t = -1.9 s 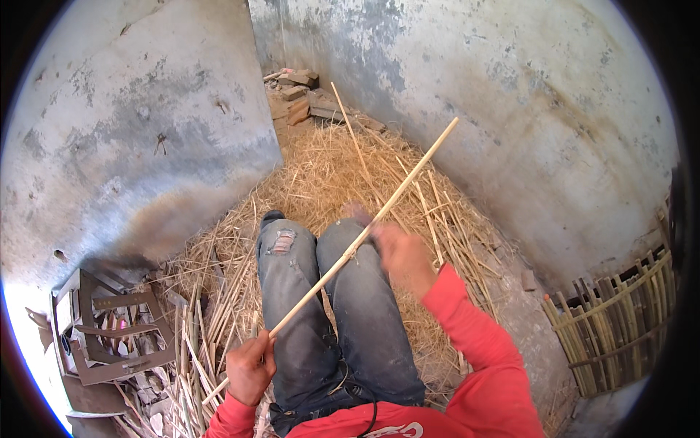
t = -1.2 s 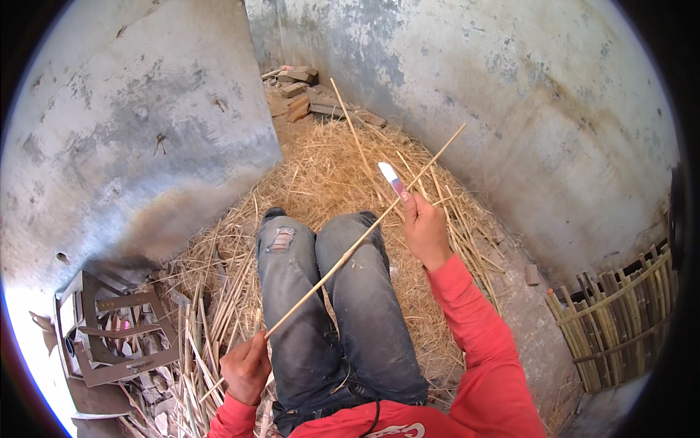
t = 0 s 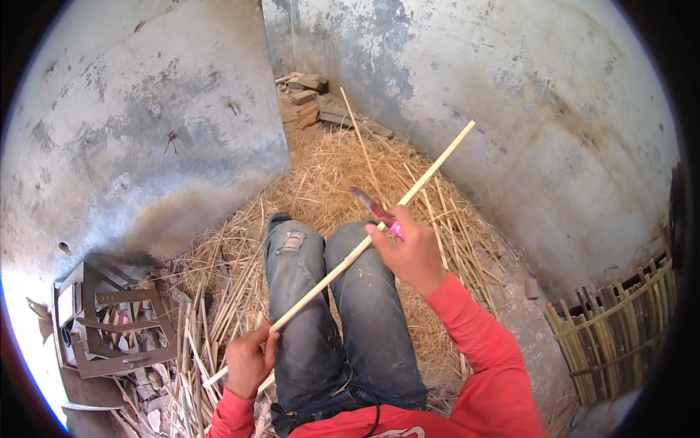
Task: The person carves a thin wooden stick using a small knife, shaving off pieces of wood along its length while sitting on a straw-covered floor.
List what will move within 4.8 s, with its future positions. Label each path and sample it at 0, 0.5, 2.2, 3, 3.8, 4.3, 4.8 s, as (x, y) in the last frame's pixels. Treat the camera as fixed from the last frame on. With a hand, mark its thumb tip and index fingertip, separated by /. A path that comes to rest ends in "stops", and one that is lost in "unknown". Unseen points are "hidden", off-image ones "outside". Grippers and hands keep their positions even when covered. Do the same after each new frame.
thin wooden stick: (348, 262) (339, 260) (338, 224) (350, 179) (333, 187) (336, 187) (326, 188)
small knife with pink handle: (383, 216) (335, 228) (385, 125) (375, 117) (332, 178) (352, 162) (344, 178)
left hand: (274, 337)/(266, 322) (418, 324)/(433, 302) (302, 299)/(301, 286) (339, 214)/(342, 195) (324, 211)/(330, 198) (337, 215)/(332, 195) (332, 212)/(323, 194)
right hand: (372, 230)/(383, 230) (338, 233)/(352, 232) (382, 143)/(402, 107) (378, 122)/(376, 104) (341, 184)/(326, 169) (344, 182)/(339, 145) (347, 191)/(334, 161)

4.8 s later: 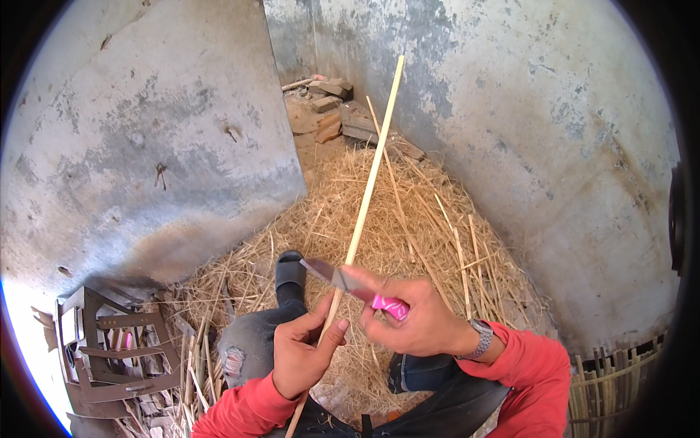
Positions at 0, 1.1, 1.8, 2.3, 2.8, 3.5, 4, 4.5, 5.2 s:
thin wooden stick: (340, 288) (357, 285) (397, 305) (363, 295) (353, 286) (345, 290) (367, 295) (355, 285) (350, 283)
small knife with pink handle: (366, 295) (393, 265) hidden hidden (447, 232) (385, 255) (435, 176) (441, 158) hidden
left hand: (347, 326)/(337, 293) (346, 335)/(359, 314) (345, 363)/(371, 348) (343, 355)/(353, 319) (343, 336)/(346, 300) (342, 335)/(339, 303) (344, 352)/(345, 325) (329, 351)/(331, 326) (321, 361)/(323, 339)
right hand: (368, 314)/(353, 266) (394, 271)/(403, 281) (489, 170)/(492, 202) (464, 192)/(467, 221) (443, 208)/(443, 242) (372, 265)/(399, 267) (423, 192)/(435, 214) (437, 159)/(462, 181) (503, 93)/(506, 120)

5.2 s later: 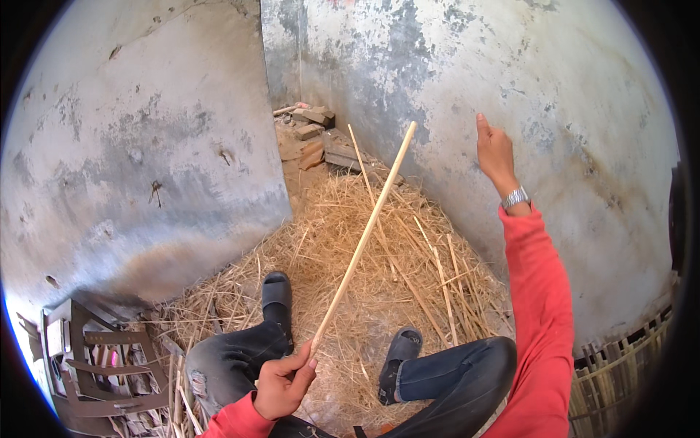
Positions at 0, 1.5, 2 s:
thin wooden stick: (340, 292) (320, 334) (320, 341)
left hand: (316, 366)/(317, 345) (328, 342)/(326, 317) (321, 351)/(322, 328)
right hand: (472, 118)/(476, 141) (350, 302)/(376, 300) (433, 210)/(440, 233)

